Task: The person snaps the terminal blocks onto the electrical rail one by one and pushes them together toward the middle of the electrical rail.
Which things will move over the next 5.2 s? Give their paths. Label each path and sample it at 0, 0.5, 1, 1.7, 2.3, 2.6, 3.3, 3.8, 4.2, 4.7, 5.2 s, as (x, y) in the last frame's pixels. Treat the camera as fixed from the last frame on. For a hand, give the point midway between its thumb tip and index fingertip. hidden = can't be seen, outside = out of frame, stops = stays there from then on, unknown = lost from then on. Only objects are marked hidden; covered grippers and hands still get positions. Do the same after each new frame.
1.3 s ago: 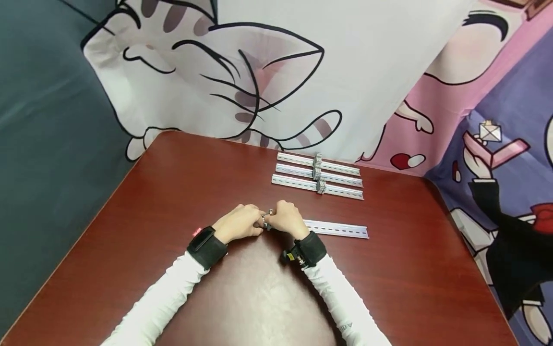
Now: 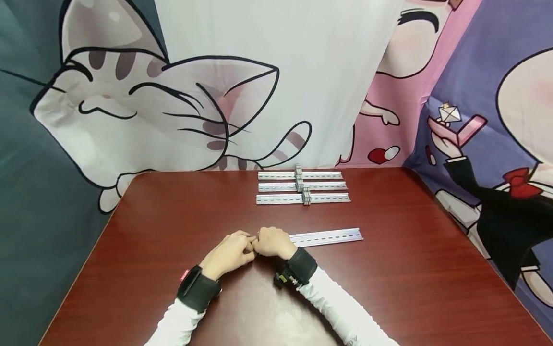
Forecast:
gray terminal block: hidden hidden hidden (230, 256) (238, 242) (243, 236) (257, 231) (259, 226) (264, 225) (265, 227) (264, 231)
left hand: (244, 258) (245, 254) (244, 249) (222, 257) (233, 244) (241, 235) (256, 232) (253, 233) (255, 233) (258, 223) (258, 225)

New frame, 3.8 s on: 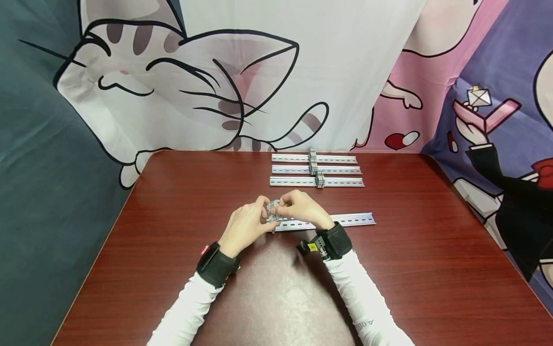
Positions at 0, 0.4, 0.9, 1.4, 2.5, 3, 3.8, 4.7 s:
gray terminal block: (273, 209) (277, 208) (278, 210) (278, 213) (295, 219) (289, 223) stops
left hand: (266, 215) (269, 216) (272, 206) (272, 207) (266, 225) (263, 239) (263, 240) (266, 236)
right hand: (269, 214) (269, 211) (278, 206) (275, 215) (291, 218) (285, 221) (281, 223) (281, 222)

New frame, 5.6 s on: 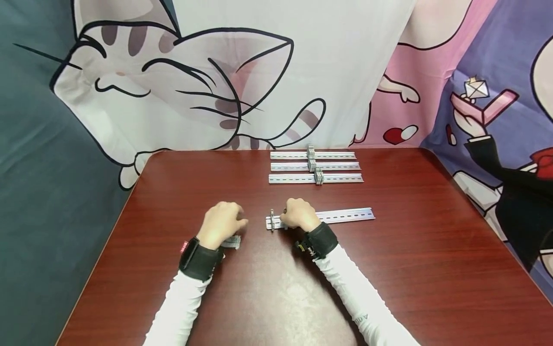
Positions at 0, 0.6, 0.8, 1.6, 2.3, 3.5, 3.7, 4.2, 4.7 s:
gray terminal block: (232, 242) (232, 242) (234, 244) (245, 245) (251, 229) (320, 200) (328, 211) stops
left hand: (237, 222) (223, 240) (227, 242) (234, 250) (244, 229) (260, 214) (258, 220) (261, 227) (258, 231)
right hand: (280, 219) (278, 222) (278, 222) (278, 223) (278, 211) (311, 198) (321, 204) stops

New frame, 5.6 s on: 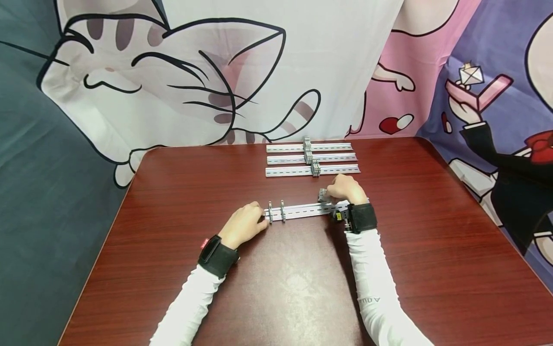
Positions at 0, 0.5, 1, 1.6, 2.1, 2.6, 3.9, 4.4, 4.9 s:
right hand: (323, 198) (328, 205) (327, 208) (322, 212) (324, 213) (324, 208) (317, 193) (341, 179) (342, 178)

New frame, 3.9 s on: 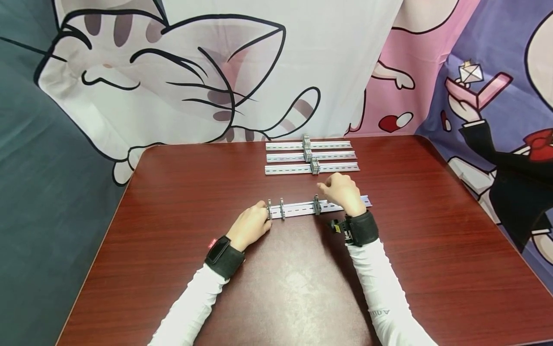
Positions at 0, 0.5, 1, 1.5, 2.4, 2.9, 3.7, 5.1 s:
gray terminal block: (283, 209) (283, 209) (283, 209) (282, 209) (287, 206) (293, 205) (303, 204) (314, 203)
right hand: (316, 191) (341, 177) (342, 176) (283, 204) (282, 212) (288, 211) (300, 205) (274, 209)

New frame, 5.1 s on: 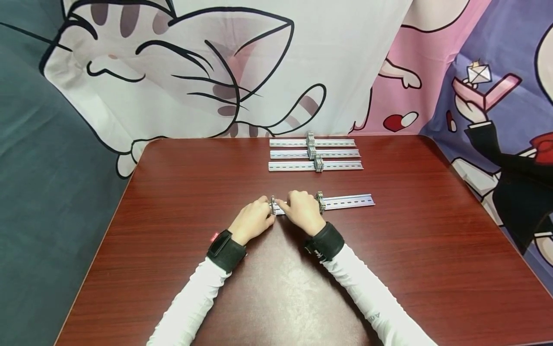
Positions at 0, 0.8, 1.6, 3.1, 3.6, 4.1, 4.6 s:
gray terminal block: (273, 206) (273, 204) (274, 203) (285, 203) (292, 202) (299, 200) (305, 198)
right hand: (278, 206) (269, 210) (270, 212) (280, 211) (288, 209) (295, 206) (302, 204)

